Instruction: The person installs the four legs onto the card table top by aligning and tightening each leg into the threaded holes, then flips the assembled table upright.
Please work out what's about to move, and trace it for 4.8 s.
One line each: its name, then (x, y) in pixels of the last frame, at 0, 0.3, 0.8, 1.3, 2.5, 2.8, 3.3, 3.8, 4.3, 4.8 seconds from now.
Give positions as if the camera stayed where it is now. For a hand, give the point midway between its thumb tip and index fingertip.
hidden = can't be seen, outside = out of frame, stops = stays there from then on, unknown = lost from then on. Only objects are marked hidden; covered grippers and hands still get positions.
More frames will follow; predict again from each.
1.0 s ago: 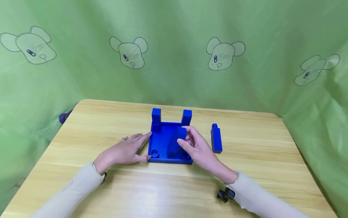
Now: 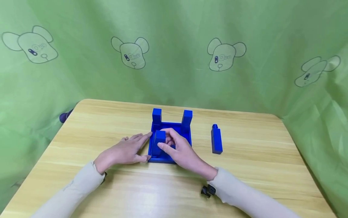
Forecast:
right hand: (167, 137) (166, 137) (163, 141) (161, 142) (163, 144) (164, 144) (162, 144) (163, 145) (162, 145) (165, 147)

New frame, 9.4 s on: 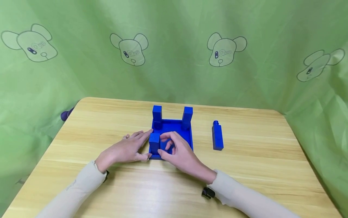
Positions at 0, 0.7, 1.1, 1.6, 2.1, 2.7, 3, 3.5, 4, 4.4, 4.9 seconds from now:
blue table leg: (217, 136) (217, 136) (217, 136) (217, 136) (217, 136) (218, 135) (218, 134) (218, 135) (220, 138) (222, 140) (222, 142)
right hand: (168, 144) (188, 143) (210, 142) (228, 138) (230, 137) (227, 140) (226, 139) (230, 146) (234, 141) (234, 139) (230, 136)

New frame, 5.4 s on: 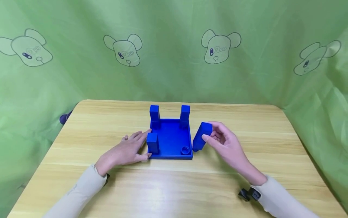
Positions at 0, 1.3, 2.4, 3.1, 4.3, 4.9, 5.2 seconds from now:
blue table leg: (202, 137) (187, 143) stops
right hand: (213, 132) (197, 141) (197, 144) (195, 142) (197, 144) (196, 139) (194, 139)

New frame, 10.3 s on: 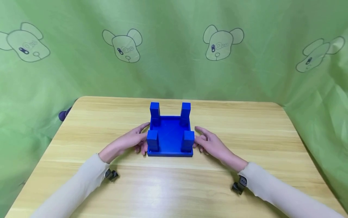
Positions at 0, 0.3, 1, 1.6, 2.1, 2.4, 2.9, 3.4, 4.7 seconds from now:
blue square table top: (170, 136) (170, 136) (170, 136) (173, 129) (178, 126) (177, 126) (176, 128) stops
blue table leg: (153, 140) (153, 141) (152, 143) (151, 152) (163, 149) hidden hidden hidden hidden
blue table leg: (188, 141) (188, 141) (188, 143) (190, 156) (190, 147) (188, 147) hidden hidden hidden
left hand: (159, 127) (160, 128) (160, 127) (161, 121) (160, 127) (159, 126) (160, 127) (164, 127) (155, 136)
right hand: (202, 132) (200, 131) (198, 131) (200, 132) (210, 125) (210, 127) (210, 128) (210, 127) (214, 133)

